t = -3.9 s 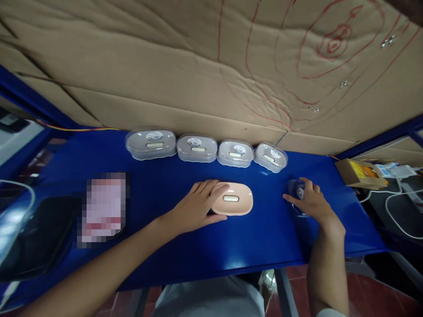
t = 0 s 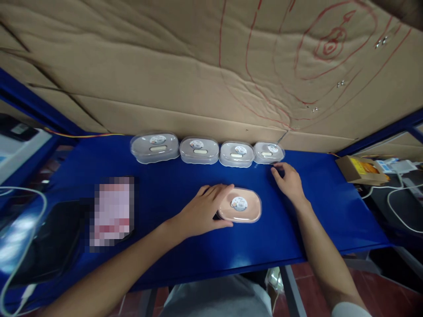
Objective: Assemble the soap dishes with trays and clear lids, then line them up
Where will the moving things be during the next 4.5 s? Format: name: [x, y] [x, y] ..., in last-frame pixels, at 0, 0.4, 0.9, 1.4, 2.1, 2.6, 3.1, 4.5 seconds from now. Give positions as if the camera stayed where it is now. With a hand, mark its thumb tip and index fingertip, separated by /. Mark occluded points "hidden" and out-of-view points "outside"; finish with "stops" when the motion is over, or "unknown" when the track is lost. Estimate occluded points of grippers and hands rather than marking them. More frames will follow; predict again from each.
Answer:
peach soap dish: [240, 207] [239, 208] [239, 208] [242, 209] [247, 211] [304, 162] stops
clear lid with sticker: [240, 204] [239, 204] [239, 205] [242, 206] [247, 208] [305, 159] [301, 154] [304, 155]
grey slotted soap dish: [155, 150] [155, 150] [155, 150] [155, 150] [155, 150] [155, 150] [162, 147] [243, 240]
clear lid with sticker: [156, 143] [156, 143] [156, 143] [156, 143] [156, 143] [156, 143] [161, 141] [263, 248]
right hand: [271, 169]/[271, 167] [243, 176]/[237, 167] [198, 177]/[190, 169] [128, 174]/[124, 169] [248, 227]/[238, 208] [302, 171]/[301, 158] [290, 164]/[296, 153] [249, 247]/[241, 220]

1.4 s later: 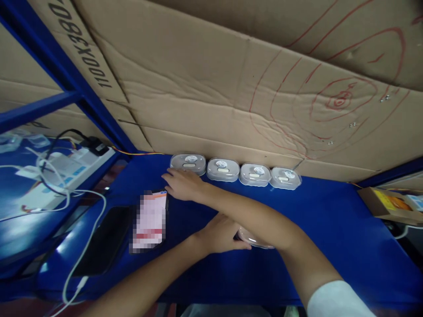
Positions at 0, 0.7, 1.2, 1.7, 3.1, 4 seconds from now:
peach soap dish: [262, 232] [268, 235] [323, 190] [318, 185] [321, 188] [321, 188]
clear lid with sticker: [262, 229] [268, 231] [324, 187] [320, 182] stops
grey slotted soap dish: [188, 166] [188, 166] [188, 166] [194, 167] [264, 266] [260, 261]
clear lid with sticker: [189, 160] [189, 160] [189, 160] [193, 161] [263, 253] [197, 179]
right hand: [166, 188]/[164, 183] [267, 253]/[259, 230] [321, 199]/[319, 185] [307, 191]/[313, 180] [270, 274]/[262, 242] [264, 289]/[249, 250]

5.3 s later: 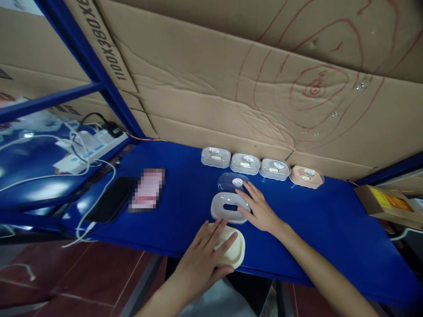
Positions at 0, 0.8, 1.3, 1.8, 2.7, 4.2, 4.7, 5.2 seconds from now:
grey slotted soap dish: [230, 208] [180, 175] [180, 175] [189, 167] [191, 169] [186, 167] stops
cream soap tray: [231, 247] [185, 205] [187, 200] [183, 200] [183, 200] [186, 190] stops
grey slotted soap dish: [215, 158] [217, 156] [218, 169] [219, 176] [219, 176] [218, 181] stops
clear lid with sticker: [215, 153] [217, 152] [217, 164] [218, 172] [218, 172] [217, 176] stops
left hand: [230, 264]/[238, 234] [184, 213]/[190, 197] [190, 198]/[187, 182] [196, 167]/[187, 155] [189, 160]/[183, 150] [189, 174]/[188, 170] [193, 175]/[193, 171] [192, 181]/[195, 172]
right hand: [239, 207]/[236, 188] [198, 166]/[198, 153] [214, 177]/[208, 164] [216, 186]/[209, 173] [215, 186]/[209, 173] [238, 165]/[239, 154] [238, 165]/[239, 155] [224, 175]/[222, 162]

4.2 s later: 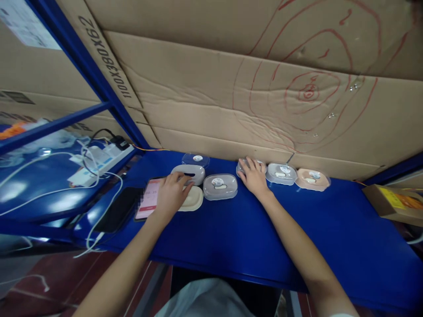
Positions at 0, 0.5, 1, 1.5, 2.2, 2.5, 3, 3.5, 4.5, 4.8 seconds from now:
grey slotted soap dish: [220, 188] [220, 188] [220, 188] [228, 199] [225, 231] [225, 230] [222, 231] [235, 203] [219, 181] [219, 181]
clear lid with sticker: [219, 182] [219, 182] [219, 182] [226, 192] [221, 179] [220, 167] stops
cream soap tray: hidden hidden hidden hidden hidden hidden hidden [216, 232] [215, 208] [216, 204]
left hand: [192, 183]/[190, 179] [196, 183]/[195, 179] [195, 189]/[198, 180] [228, 211]/[217, 175] [217, 250]/[213, 216] [217, 249]/[216, 215] [217, 253]/[206, 211] [217, 251]/[220, 221] [213, 225]/[220, 219] [211, 218]/[218, 212]
right hand: [239, 171]/[240, 160] [239, 171]/[240, 161] [226, 182]/[223, 169] [231, 209]/[224, 187] [221, 191]/[221, 175] [222, 179]/[219, 164] [223, 262]/[217, 223] [233, 216]/[233, 197] [236, 179]/[237, 165] [250, 184]/[252, 169]

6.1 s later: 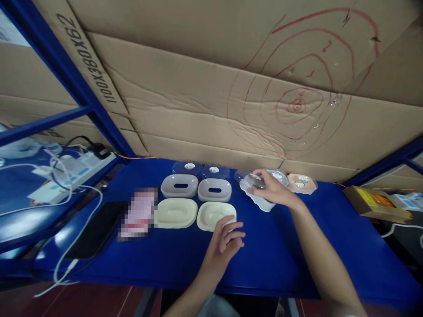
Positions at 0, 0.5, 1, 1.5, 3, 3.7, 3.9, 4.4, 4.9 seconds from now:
grey slotted soap dish: [258, 193] [241, 230] [233, 243] [228, 233] [249, 195] stops
clear lid with sticker: [251, 180] [243, 177] stops
grey slotted soap dish: [279, 180] [279, 180] [279, 180] [279, 180] [279, 180] [279, 180] [279, 180] [271, 183] [276, 178]
left hand: [240, 237]/[236, 218] [233, 235]/[235, 215] [209, 232]/[231, 229] [213, 242]/[229, 221] [231, 249]/[225, 227] [227, 265]/[235, 256] [227, 262]/[233, 256] [228, 259]/[233, 256] [247, 236]/[241, 208]
right hand: [248, 192]/[250, 177] [241, 186]/[241, 174] [243, 185]/[241, 170] [228, 264]/[216, 217] [261, 241]/[247, 212] [261, 241]/[253, 224] [271, 214]/[267, 197] [273, 193]/[272, 173] [277, 193]/[278, 168]

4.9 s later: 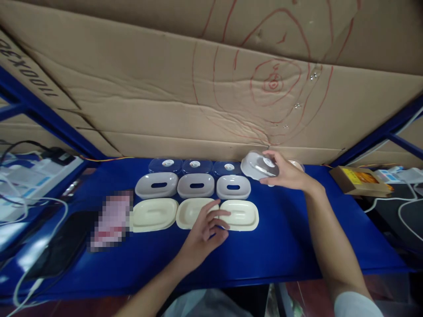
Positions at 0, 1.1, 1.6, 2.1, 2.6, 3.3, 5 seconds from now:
grey slotted soap dish: [258, 167] [235, 217] [232, 215] [271, 186] [260, 189] stops
clear lid with sticker: [263, 163] [254, 169] stops
cream soap tray: hidden hidden hidden [221, 213] [218, 212] [276, 222] [266, 215]
left hand: [226, 232]/[221, 203] [233, 241]/[242, 213] [237, 238]/[242, 214] [236, 247]/[238, 198] [238, 250]/[239, 199] [247, 262]/[250, 219] [241, 239]/[246, 220]
right hand: [260, 183]/[260, 156] [255, 172]/[253, 156] [239, 234]/[231, 196] [269, 196]/[271, 178] [261, 210]/[258, 178] [287, 245]/[283, 217] unknown

